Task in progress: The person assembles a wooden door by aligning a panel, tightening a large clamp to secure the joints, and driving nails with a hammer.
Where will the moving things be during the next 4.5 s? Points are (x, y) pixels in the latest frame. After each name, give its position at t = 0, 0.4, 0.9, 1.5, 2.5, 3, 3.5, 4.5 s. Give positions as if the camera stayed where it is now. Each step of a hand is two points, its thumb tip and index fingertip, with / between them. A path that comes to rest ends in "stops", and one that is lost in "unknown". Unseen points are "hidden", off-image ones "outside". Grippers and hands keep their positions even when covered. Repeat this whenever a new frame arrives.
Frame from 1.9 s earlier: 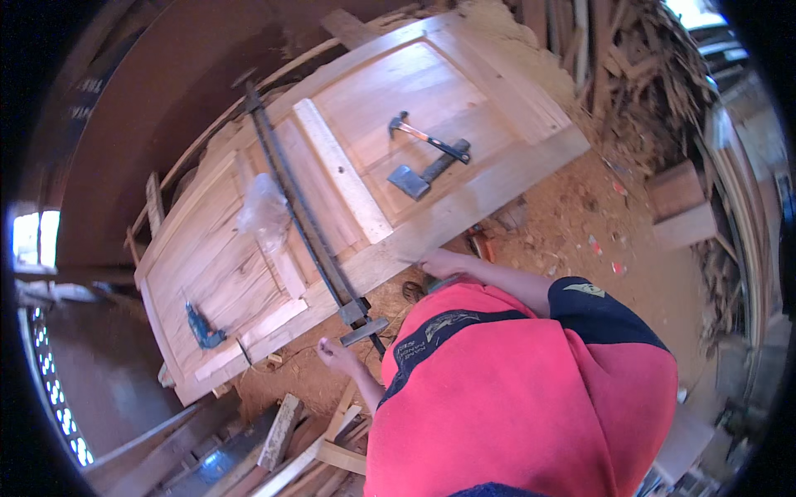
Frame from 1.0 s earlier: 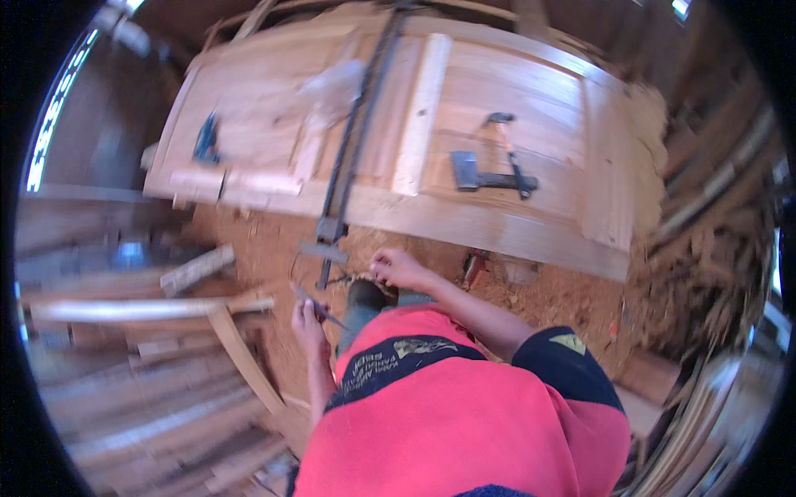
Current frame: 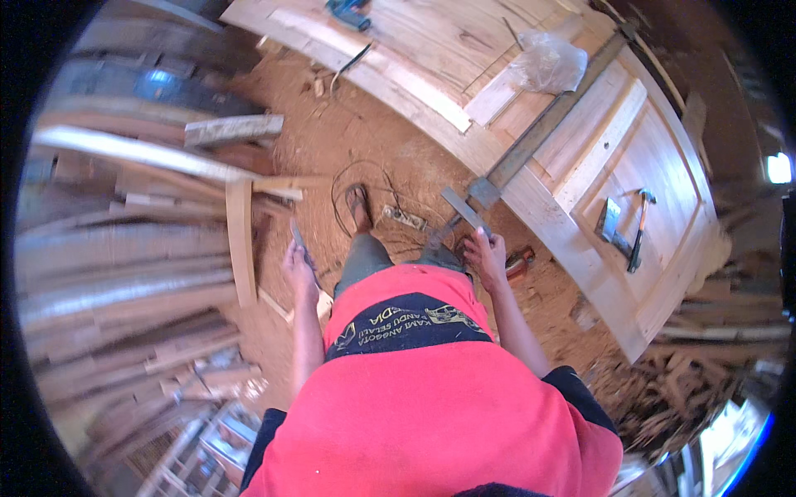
long metal bar clamp: (547, 122) (553, 134) (547, 141) (561, 109) (466, 4) outside outside outside
flat tapered metal file: (302, 248) (295, 143) (386, 50) (431, 35) stops
left hand: (302, 245)/(302, 237) (289, 140)/(289, 123) (381, 48)/(388, 40) (548, 122)/(536, 126) (466, 11)/(462, 13) outside outside (221, 38)/(227, 46)
right hand: (479, 228)/(478, 231) (450, 224)/(451, 230) (451, 228)/(453, 234) (427, 246)/(437, 249) unknown

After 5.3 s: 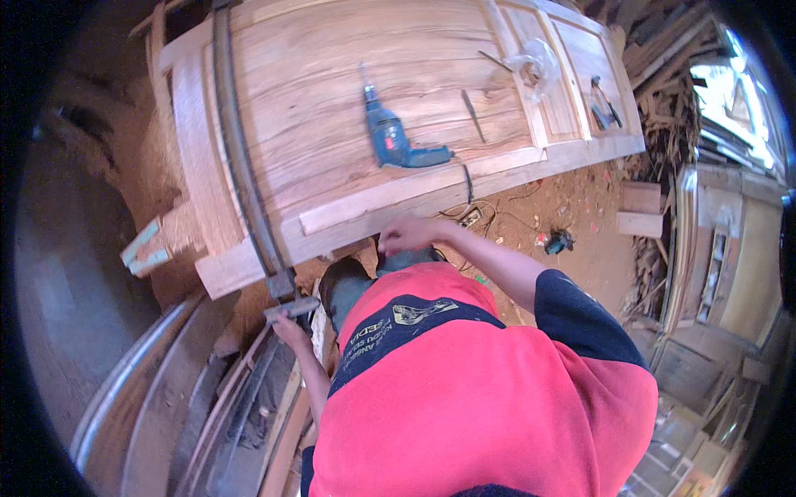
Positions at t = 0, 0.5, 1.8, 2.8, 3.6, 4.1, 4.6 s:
long metal bar clamp: (240, 162) (226, 136) (225, 105) (261, 159) (253, 154) (228, 120) (224, 85)
flat tapered metal file: (473, 116) (465, 111) (300, 7) (305, 1) (305, 5) (302, 5) (296, 5)
left hand: (281, 310)/(285, 313) (262, 322)/(250, 336) (247, 156)/(223, 165) (323, 339)/(322, 321) (319, 382)/(324, 350) (222, 195)/(201, 196) (232, 82)/(212, 78)
right hand: (384, 248)/(384, 248) (467, 127)/(474, 122) (313, 13)/(316, 9) (315, 5)/outside (314, 7)/(319, 3) (315, 9)/(320, 5) (309, 8)/(310, 4)

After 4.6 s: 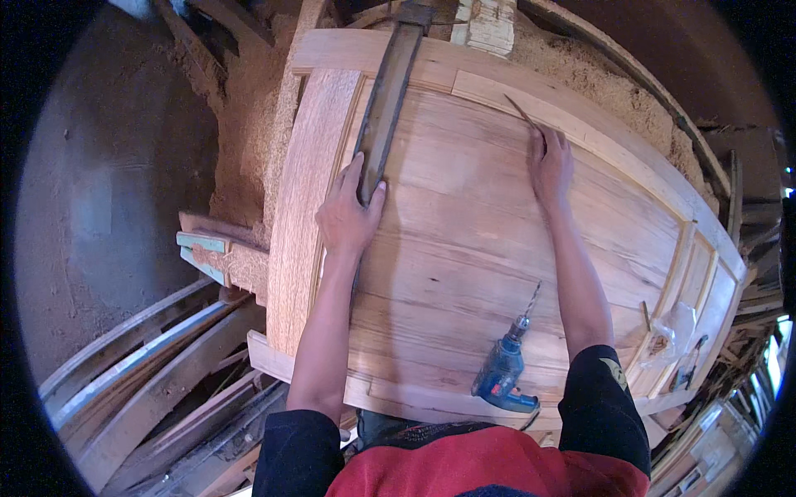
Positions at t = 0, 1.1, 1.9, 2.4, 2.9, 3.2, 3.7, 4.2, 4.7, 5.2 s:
long metal bar clamp: (371, 168) (357, 160) (357, 160) (357, 158) (358, 156) (355, 166) (350, 177) (350, 177) (347, 305) (347, 305)
flat tapered metal file: (522, 113) hidden hidden hidden (437, 20) (434, 23) hidden hidden hidden hidden
thin dark rod: (645, 316) (645, 316) (645, 316) (645, 316) (645, 316) (645, 316) (645, 316) (645, 307) (497, 372) (271, 420)
left hand: (381, 186)/(357, 155) (372, 190)/(360, 178) (371, 189)/(360, 177) (371, 190)/(360, 177) (371, 195)/(363, 181) (370, 201)/(362, 186) (370, 194)/(362, 185) (368, 207)/(355, 184) (388, 409)/(382, 392) (260, 419)/(258, 411)
right hand: (534, 129)/(538, 121) (431, 38)/(433, 42) (441, 44)/(429, 41) (438, 40)/(432, 41) (435, 37)/(439, 36) (428, 36)/(430, 37) (471, 41)/(468, 35) (643, 305)/(651, 295) (501, 371)/(501, 356) (331, 420)/(328, 408)

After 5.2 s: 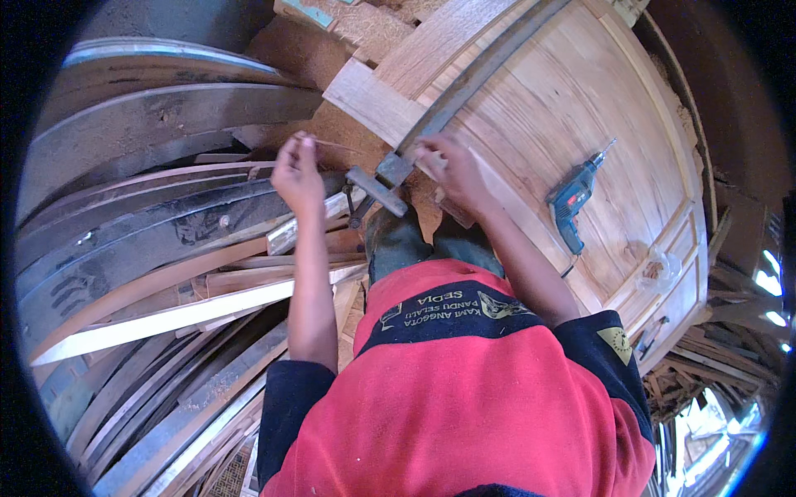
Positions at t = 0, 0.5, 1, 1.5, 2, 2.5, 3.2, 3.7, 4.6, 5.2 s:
long metal bar clamp: (470, 81) (470, 81) (470, 81) (470, 81) (470, 81) (470, 81) (463, 93) (419, 122) (438, 97) (472, 83)
thin dark rod: (328, 144) (348, 132) (367, 137) (381, 143) (385, 146) (383, 146) hidden hidden hidden hidden
left hand: (312, 140)/(309, 134) (353, 130)/(350, 122) (379, 140)/(376, 130) (394, 150)/(393, 140) (397, 154)/(397, 144) (397, 150)/(397, 141) (342, 191)/(351, 197) (315, 228)/(327, 219) (286, 193)/(311, 184) (369, 212)/(389, 209)
right hand: (423, 157)/(423, 145) (431, 182)/(441, 155) (428, 180)/(442, 146) (423, 177)/(440, 147) (427, 177)/(440, 148) (426, 175)/(440, 146) (424, 170)/(435, 137) stops

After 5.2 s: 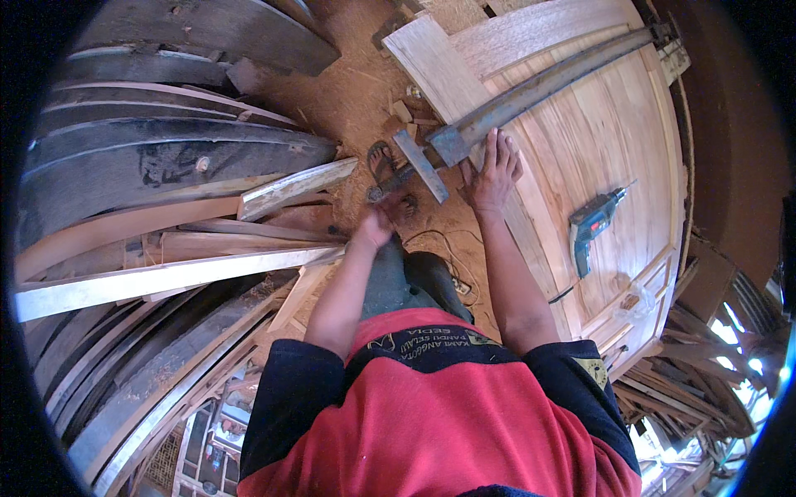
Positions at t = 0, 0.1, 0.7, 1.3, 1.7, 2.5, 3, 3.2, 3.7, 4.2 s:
long metal bar clamp: (535, 89) (538, 92) (540, 85) (532, 92) (513, 100) (491, 105) (507, 88) (526, 81) (531, 87) (533, 88)
left hand: (376, 191)/(398, 193) (356, 168)/(379, 168) (322, 194)/(353, 194) (436, 266)/(424, 259) (413, 247)/(400, 239) (397, 197)/(377, 210) (365, 208)/(391, 213) (369, 188)/(388, 193) (361, 178)/(371, 181) (347, 152)/(344, 164)
right hand: (465, 161)/(493, 131) (465, 160)/(494, 131) (465, 162)/(492, 132) (465, 163)/(493, 133) (514, 170)/(535, 153) (522, 176)/(535, 166) (520, 176)/(534, 166) (519, 177)/(533, 165) (514, 183)/(529, 169) (513, 186)/(528, 170)

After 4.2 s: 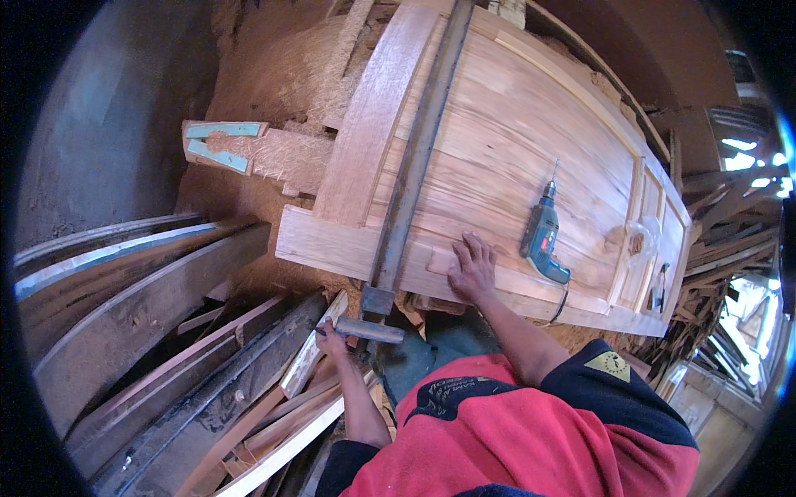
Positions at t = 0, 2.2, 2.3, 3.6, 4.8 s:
long metal bar clamp: (415, 162) (486, 173) stops
short steel hatchet: (654, 299) (654, 299) (654, 299) (652, 292) (631, 302)
left hand: (326, 317)/(330, 327) (322, 337)/(317, 339) (324, 334)/(318, 335) (484, 406)/(470, 406) (480, 377)/(471, 372)
right hand: (454, 267)/(457, 244) (540, 355)/(537, 351) (542, 362)/(540, 357) (642, 291)/(644, 290) (624, 316)/(634, 304)

